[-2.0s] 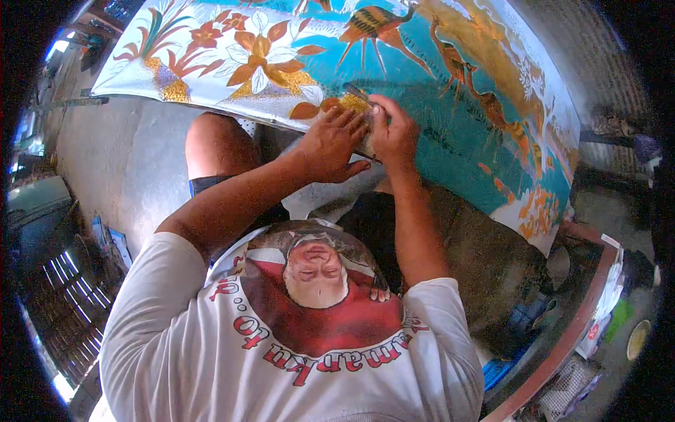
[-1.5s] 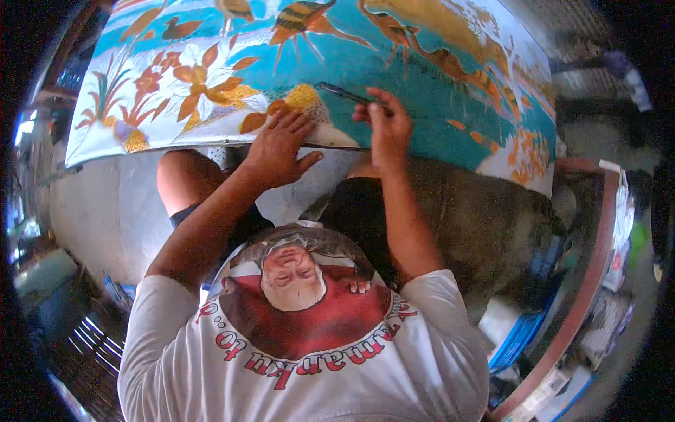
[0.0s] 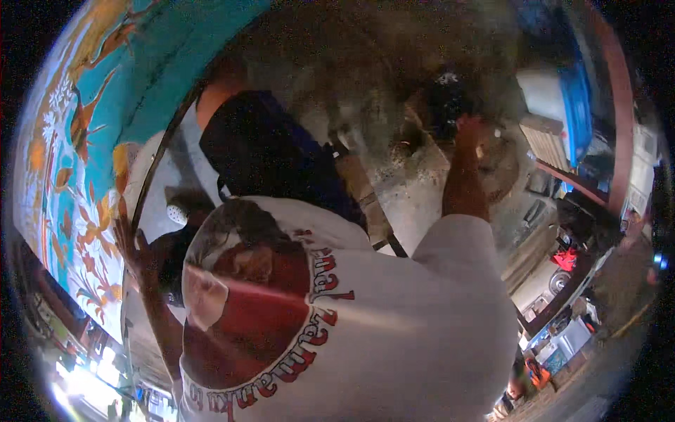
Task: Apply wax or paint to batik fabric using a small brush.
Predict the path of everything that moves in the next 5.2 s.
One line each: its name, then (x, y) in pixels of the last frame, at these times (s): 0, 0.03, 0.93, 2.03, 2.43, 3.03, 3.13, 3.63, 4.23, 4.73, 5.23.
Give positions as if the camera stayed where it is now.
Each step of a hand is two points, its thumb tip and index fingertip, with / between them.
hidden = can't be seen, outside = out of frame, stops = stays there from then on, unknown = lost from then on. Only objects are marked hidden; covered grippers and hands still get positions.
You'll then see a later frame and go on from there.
small dark brush: hidden hidden hidden (109, 162) (109, 164) (104, 176) (104, 177) (106, 170) (110, 154) (113, 155) (108, 158)
left hand: (140, 231)/(125, 217) (139, 231)/(124, 217) (151, 238)/(126, 227) (166, 208)/(135, 201) (165, 208)/(137, 200) (166, 207)/(136, 200) (167, 207)/(137, 200) (166, 207)/(136, 200) (152, 191)/(126, 186) (155, 191)/(131, 185) unknown
right hand: (489, 122)/(487, 120) (479, 118)/(475, 116) (379, 66)/(372, 64) (107, 154)/(106, 154) (108, 159)/(107, 157) (104, 174)/(101, 172) (104, 175)/(101, 173) (107, 168)/(105, 165) (105, 144)/(107, 145) (108, 147)/(109, 148) (105, 150)/(106, 150)

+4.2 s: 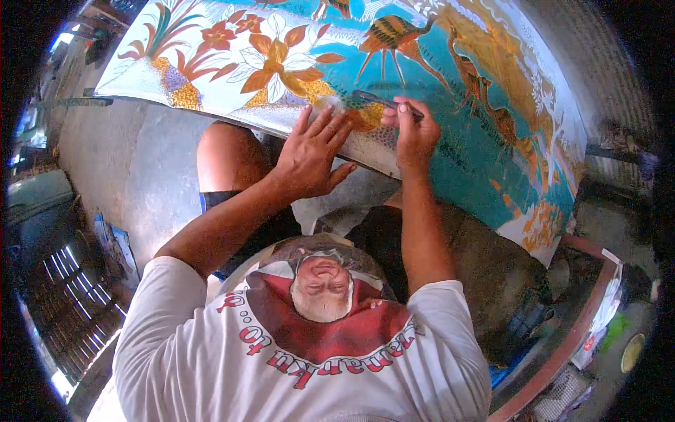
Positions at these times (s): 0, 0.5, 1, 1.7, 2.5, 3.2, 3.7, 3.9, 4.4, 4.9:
small dark brush: (387, 103) (381, 102) (379, 97) (379, 86) (368, 83) (359, 74) (393, 75) (437, 130) hidden hidden
right hand: (402, 103)/(397, 99) (394, 100)/(389, 96) (392, 97)/(387, 92) (390, 88)/(384, 83) (375, 82)/(371, 79) (367, 73)/(362, 69) (417, 87)/(410, 76) (469, 153)/(459, 138) (473, 309)/(471, 299) (423, 341)/(423, 330)

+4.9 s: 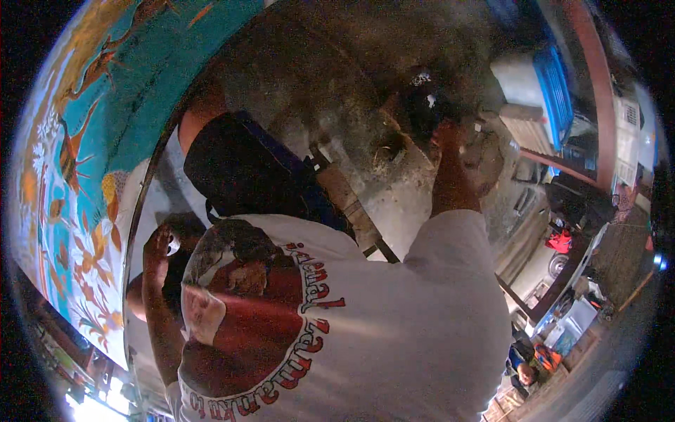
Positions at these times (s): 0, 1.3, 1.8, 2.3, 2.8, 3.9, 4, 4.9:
small dark brush: hidden (148, 77) (114, 124) (114, 121) (113, 116) (109, 130) (109, 131) (109, 138)
left hand: (162, 232)/(167, 225) (168, 335)/(177, 296) (163, 329)/(175, 292) (164, 329)/(175, 293) unknown
right hand: (458, 117)/(446, 110) (168, 55)/(158, 62) (110, 123)/(113, 126) (109, 124)/(112, 127) (108, 117)/(110, 119) (104, 133)/(107, 135) (105, 135)/(108, 137) (105, 141)/(106, 142)

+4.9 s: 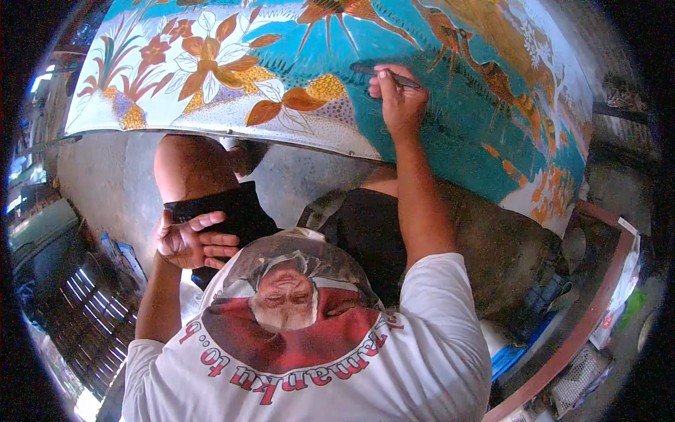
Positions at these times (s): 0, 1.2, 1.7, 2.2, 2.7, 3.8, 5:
small dark brush: (385, 76) (373, 68) (371, 72) (366, 71) (349, 72) (326, 133) hidden
right hand: (382, 72)/(379, 69) (369, 66)/(364, 64) (363, 66)/(358, 65) (356, 67)/(351, 67) (342, 71)/(340, 71) (337, 132)/(324, 127) (447, 324)/(442, 318)

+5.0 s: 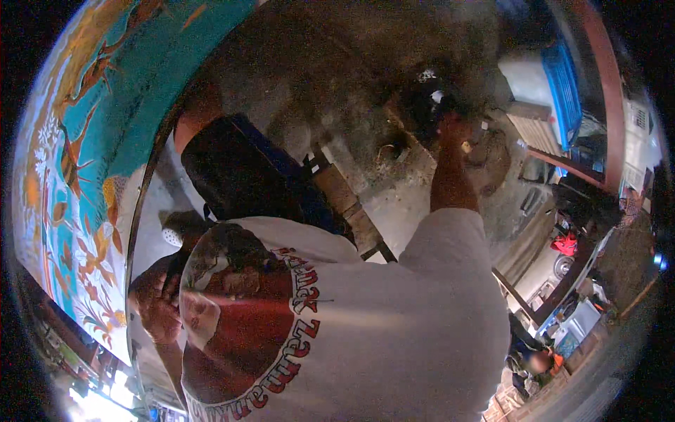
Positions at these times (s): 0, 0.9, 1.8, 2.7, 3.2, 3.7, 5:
small dark brush: hidden (345, 122) (137, 80) (132, 85) (130, 85) (132, 88) (119, 115)
left hand: (142, 298)/(153, 274) (146, 316)/(163, 293) (203, 317)/(180, 321) stops
right hand: (458, 104)/(450, 105) (344, 111)/(343, 113) (132, 85)/(133, 87) (126, 89)/(130, 91) (123, 91)/(126, 94) (125, 96)/(128, 99) (113, 121)/(117, 122)

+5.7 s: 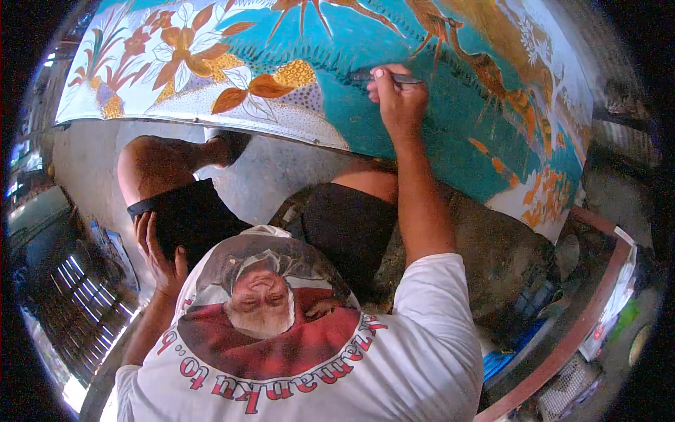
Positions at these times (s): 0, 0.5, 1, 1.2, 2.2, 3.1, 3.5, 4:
small dark brush: (386, 77) (420, 81) (434, 92) (431, 88) (438, 100) (453, 107) (446, 106) (455, 115)
right hand: (377, 67)/(372, 70) (420, 73)/(411, 71) (431, 85)/(426, 83) (426, 81)/(422, 79) (430, 92)/(426, 92) (447, 97)/(443, 98) (438, 97)/(436, 98) (449, 107)/(444, 108)

